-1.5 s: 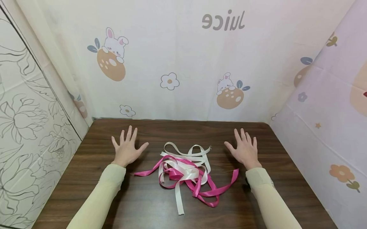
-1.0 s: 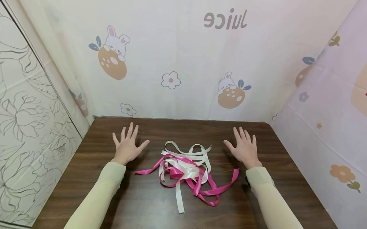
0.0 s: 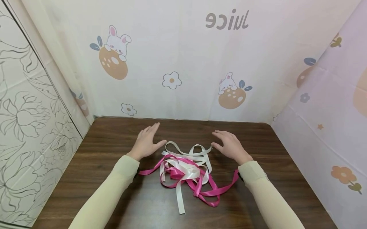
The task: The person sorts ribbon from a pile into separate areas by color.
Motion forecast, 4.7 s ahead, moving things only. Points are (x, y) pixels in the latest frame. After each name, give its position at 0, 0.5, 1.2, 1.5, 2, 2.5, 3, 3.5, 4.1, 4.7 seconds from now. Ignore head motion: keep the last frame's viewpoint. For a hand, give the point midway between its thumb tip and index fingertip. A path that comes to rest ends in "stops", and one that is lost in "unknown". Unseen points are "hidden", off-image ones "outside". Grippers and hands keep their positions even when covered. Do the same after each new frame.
white satin ribbon: (177, 149) (177, 149) (177, 149) (184, 153) (186, 153) (187, 150) (186, 143) (183, 138) (182, 131) (185, 127)
left hand: (167, 133) (182, 139) (189, 148) (189, 150) (189, 154) (188, 151) (187, 144) (185, 140) (179, 133) (171, 128)
right hand: (218, 139) (215, 144) (212, 150) (212, 153) (213, 155) (214, 151) (215, 146) (221, 140) (228, 134) (238, 128)

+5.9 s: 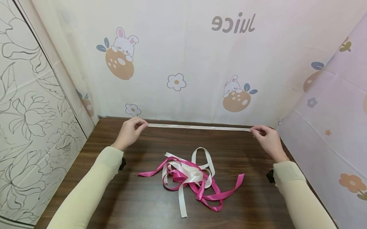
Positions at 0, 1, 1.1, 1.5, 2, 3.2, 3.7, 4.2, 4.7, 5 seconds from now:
white satin ribbon: (198, 127) (194, 120) (194, 121) (192, 126) (192, 130) stops
left hand: (152, 126) (150, 118) (150, 119) (152, 123) (154, 127) (152, 122) (156, 122) (169, 119) (186, 127) (194, 134)
right hand: (259, 130) (251, 123) (249, 124) (243, 127) (239, 129) (244, 124) (238, 126) (236, 130) (230, 135) (225, 139)

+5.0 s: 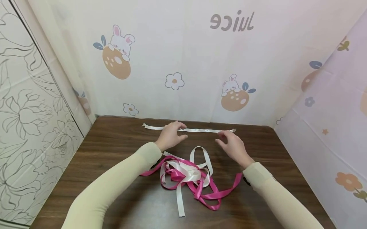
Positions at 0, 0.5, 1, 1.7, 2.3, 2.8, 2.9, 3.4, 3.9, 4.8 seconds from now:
white satin ribbon: (204, 149) (204, 149) (204, 149) (202, 149) (204, 144) (206, 142) (205, 141) (206, 137) (206, 133) (197, 129)
left hand: (192, 133) (199, 143) (199, 149) (199, 154) (201, 149) (199, 143) (197, 142) (191, 137) (184, 133) (157, 123)
right hand: (223, 138) (216, 143) (211, 149) (211, 153) (218, 148) (223, 145) (224, 145) (233, 141) (238, 138) (246, 136)

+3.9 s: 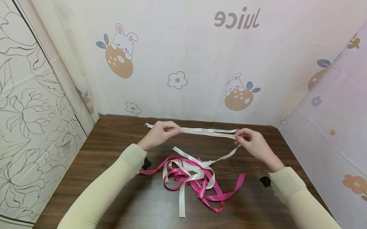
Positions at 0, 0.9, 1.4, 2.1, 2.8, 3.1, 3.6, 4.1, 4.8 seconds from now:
white satin ribbon: (209, 134) (200, 129) (197, 129) (198, 130) (198, 131) stops
left hand: (187, 133) (160, 123) (150, 122) (145, 124) (149, 127) stops
right hand: (242, 138) (250, 137) (255, 138) (264, 136) (259, 133) (256, 134) (253, 135) (251, 136) (253, 134)

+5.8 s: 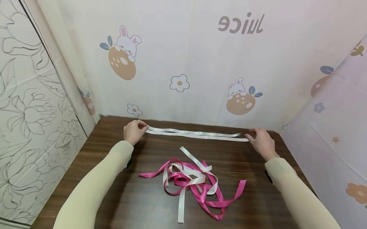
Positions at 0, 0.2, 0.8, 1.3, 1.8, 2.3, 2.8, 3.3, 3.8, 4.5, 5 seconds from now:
white satin ribbon: (204, 169) (204, 169) (204, 169) (204, 169) (204, 169) (194, 158) (194, 159) (196, 152) (203, 147) (218, 142) (217, 139)
left hand: (152, 127) (156, 129) (178, 138) (186, 143) (190, 147) (191, 150) (191, 153) (190, 151) (191, 147) (181, 137) (170, 134)
right hand: (254, 134) (250, 137) (225, 151) (209, 155) (203, 161) (201, 163) (202, 161) (205, 156) (211, 151) (229, 148) (244, 146)

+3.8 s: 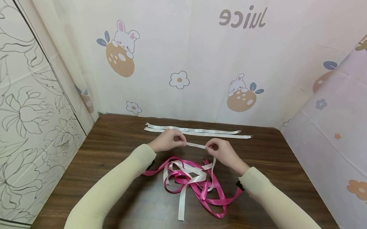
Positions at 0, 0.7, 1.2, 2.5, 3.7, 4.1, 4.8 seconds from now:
white satin ribbon: (204, 147) (223, 143) (221, 140) (204, 134) stops
left hand: (191, 145) (181, 135) (170, 132) (148, 130) stops
right hand: (212, 150) (230, 146) (245, 144) (270, 141) (268, 139) (264, 140) (259, 142)

